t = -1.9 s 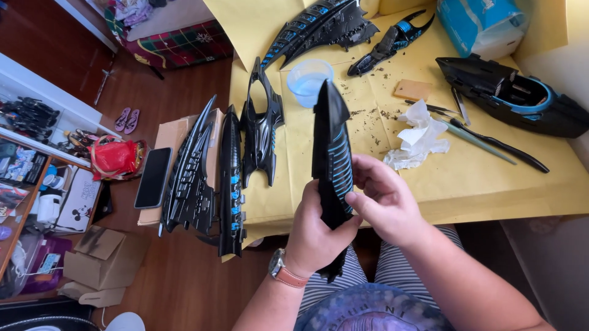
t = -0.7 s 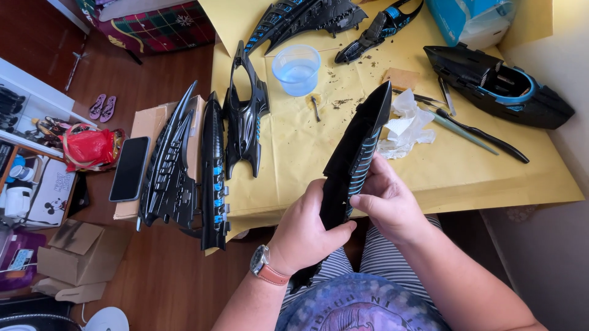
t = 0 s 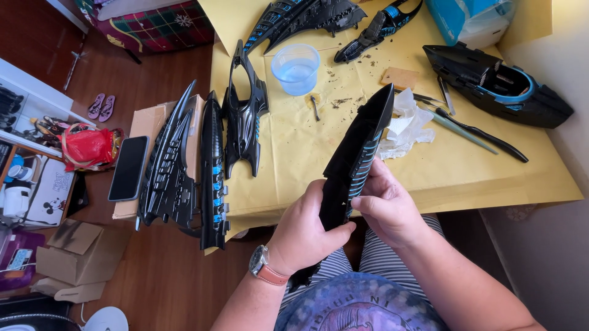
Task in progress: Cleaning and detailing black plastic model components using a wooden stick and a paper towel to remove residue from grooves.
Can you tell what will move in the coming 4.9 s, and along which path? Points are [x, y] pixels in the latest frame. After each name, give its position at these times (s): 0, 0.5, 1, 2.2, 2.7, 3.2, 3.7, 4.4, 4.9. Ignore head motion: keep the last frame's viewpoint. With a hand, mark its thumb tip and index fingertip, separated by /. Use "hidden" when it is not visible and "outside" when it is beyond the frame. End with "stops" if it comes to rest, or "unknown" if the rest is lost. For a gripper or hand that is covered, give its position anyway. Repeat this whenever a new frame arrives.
long black model part with blue ribs: [351, 180] [349, 180] [349, 174] [286, 156] [285, 156] [283, 157] [285, 155] [289, 156] [290, 152]
left hand: [350, 224]/[333, 193] [351, 226]/[334, 194] [355, 216]/[338, 183] [282, 151]/[294, 143] [282, 152]/[292, 147] [275, 151]/[296, 139] [277, 151]/[297, 138] [282, 146]/[294, 145] [286, 150]/[294, 143]
right hand: [350, 202]/[351, 150] [353, 192]/[347, 169] [352, 189]/[356, 152] [363, 153]/[357, 148] [365, 149]/[359, 145] [366, 149]/[361, 145] [368, 149]/[362, 145] [421, 143]/[421, 134] [412, 136]/[404, 133]

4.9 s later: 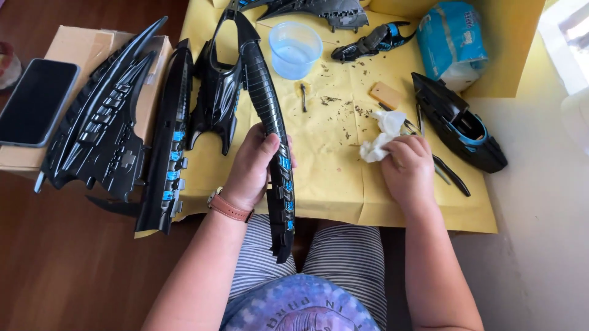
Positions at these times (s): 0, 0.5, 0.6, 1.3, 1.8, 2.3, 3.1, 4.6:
long black model part with blue ribs: [276, 138] [276, 136] [276, 135] [332, 89] [337, 66] [333, 49] stops
thin wooden stick: hidden hidden hidden [422, 82] [388, 75] [382, 82] [380, 87] [377, 86]
crumpled white paper towel: [385, 134] [405, 132] [403, 131] [423, 118] stops
left hand: [276, 134]/[281, 129] [278, 134]/[282, 128] [277, 134]/[281, 128] [340, 87]/[336, 90] [349, 63]/[338, 59] [346, 58]/[331, 51] [348, 59]/[333, 47] [347, 60]/[332, 45]
right hand: [389, 152]/[385, 148] [419, 138]/[407, 129] [400, 127]/[395, 121] [448, 61]/[436, 71] [393, 73]/[382, 76] [374, 85]/[370, 88] [370, 89]/[364, 92] [368, 88]/[364, 89]

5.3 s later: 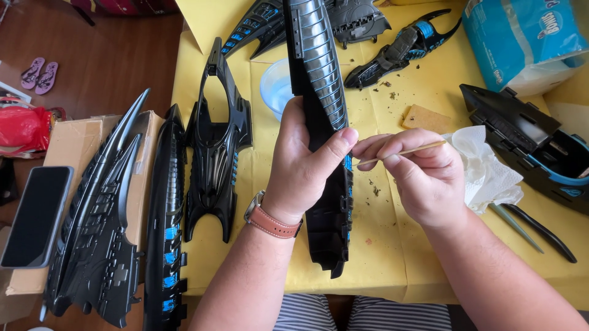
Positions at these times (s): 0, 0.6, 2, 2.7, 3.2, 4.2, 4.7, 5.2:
thin wooden stick: [400, 154] [398, 156] [413, 179] [402, 188] [399, 188] [401, 188] [404, 188] [404, 173]
left hand: [349, 130]/[330, 109] [348, 131]/[328, 107] [331, 147]/[344, 127] [335, 151]/[346, 127] [335, 149]/[344, 124] [346, 139]/[339, 115] [349, 132]/[336, 115] [342, 122]/[337, 107]
right hand: [388, 156]/[383, 159] [385, 159]/[381, 159] [402, 185]/[394, 185] [389, 190]/[376, 196] [387, 192]/[375, 197] [386, 177]/[381, 179] [389, 183]/[382, 183] [392, 164]/[377, 165]

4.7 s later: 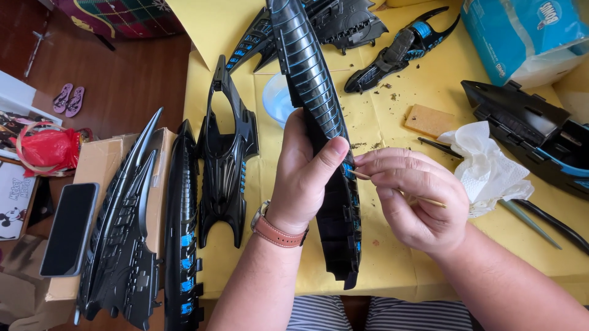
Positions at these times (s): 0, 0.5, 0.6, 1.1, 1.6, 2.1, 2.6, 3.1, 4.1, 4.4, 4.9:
thin wooden stick: [398, 188] [399, 174] [399, 175] [397, 172] [398, 168] [397, 173] [396, 178] [395, 178] [396, 176] [392, 177] [397, 176]
right hand: [383, 184]/[376, 184] [387, 165]/[372, 168] [387, 166]/[374, 167] [386, 162]/[372, 164] [387, 164]/[376, 165] [386, 165]/[376, 167] [386, 164]/[373, 167] [386, 164]/[372, 166] [387, 164]/[373, 168] [380, 165]/[372, 168] [387, 164]/[375, 169]

